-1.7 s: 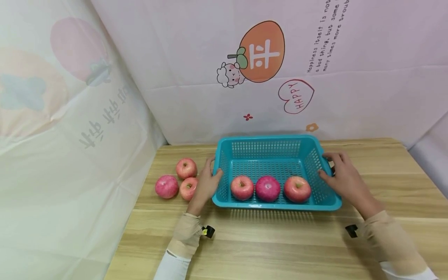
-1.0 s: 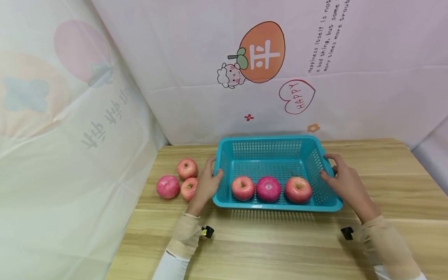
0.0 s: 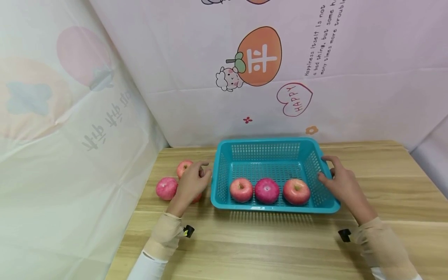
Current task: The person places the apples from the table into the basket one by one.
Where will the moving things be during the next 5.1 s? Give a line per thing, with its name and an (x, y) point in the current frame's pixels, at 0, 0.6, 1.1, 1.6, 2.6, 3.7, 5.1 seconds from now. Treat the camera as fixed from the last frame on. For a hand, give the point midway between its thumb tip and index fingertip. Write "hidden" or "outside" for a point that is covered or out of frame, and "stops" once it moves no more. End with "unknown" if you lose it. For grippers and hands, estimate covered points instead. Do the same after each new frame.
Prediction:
small red apple: (194, 194) (194, 194) (194, 194) (194, 191) (193, 191) (195, 189) (194, 178)
left hand: (214, 166) (205, 173) (200, 179) (201, 185) (204, 187) (205, 187) (204, 176)

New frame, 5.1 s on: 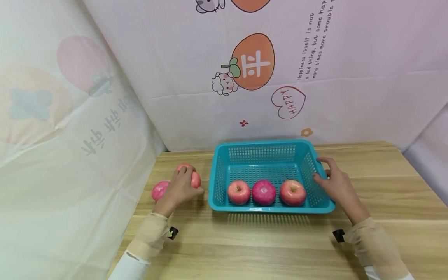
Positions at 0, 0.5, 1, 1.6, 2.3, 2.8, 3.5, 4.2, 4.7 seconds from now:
small red apple: (191, 181) (193, 176) (195, 171) (198, 166) (204, 161) (209, 159) (216, 157) (223, 155) (227, 153)
left hand: (202, 180) (205, 175) (207, 170) (210, 165) (216, 161) (221, 160) (228, 157) (235, 155) (238, 153)

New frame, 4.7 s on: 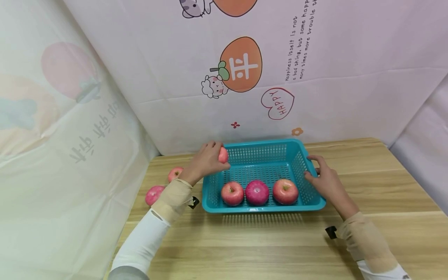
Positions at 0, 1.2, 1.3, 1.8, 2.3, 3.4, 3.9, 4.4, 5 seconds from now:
small red apple: (219, 156) (228, 156) (229, 156) (235, 157) (239, 157) (250, 154) (255, 155) (257, 155) (264, 157)
left hand: (230, 155) (241, 155) (241, 155) (247, 156) (251, 156) (263, 154) (267, 155) (270, 155) (275, 157)

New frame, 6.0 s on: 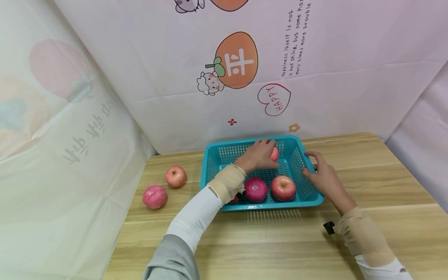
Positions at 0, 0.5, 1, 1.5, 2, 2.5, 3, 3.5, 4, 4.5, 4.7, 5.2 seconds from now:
small red apple: (270, 155) (272, 154) (275, 156) (277, 158) (279, 160) (278, 163) stops
left hand: (282, 154) (284, 154) (287, 154) (290, 155) (291, 157) (290, 160) (290, 161) (291, 163) (292, 163) (292, 161) (291, 160) (289, 158)

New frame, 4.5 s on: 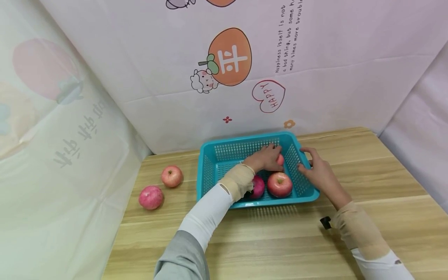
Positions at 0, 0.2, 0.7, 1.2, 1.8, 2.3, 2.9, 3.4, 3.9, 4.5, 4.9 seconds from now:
left hand: (288, 158) (287, 156) (285, 154) (282, 152) (276, 150) (270, 153) (262, 155) (254, 154) (248, 153) (239, 152) (232, 150)

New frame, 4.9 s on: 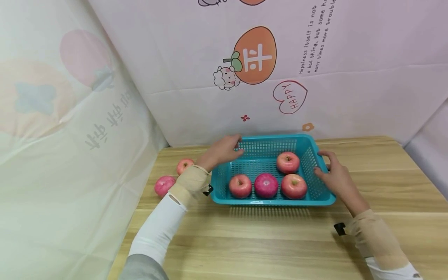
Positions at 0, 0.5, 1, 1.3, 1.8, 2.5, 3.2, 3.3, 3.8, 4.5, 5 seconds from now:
left hand: (248, 147) (237, 145) (226, 142) (220, 143) (215, 144) (208, 148) (201, 152) (200, 153) (198, 157) (198, 161) (198, 163)

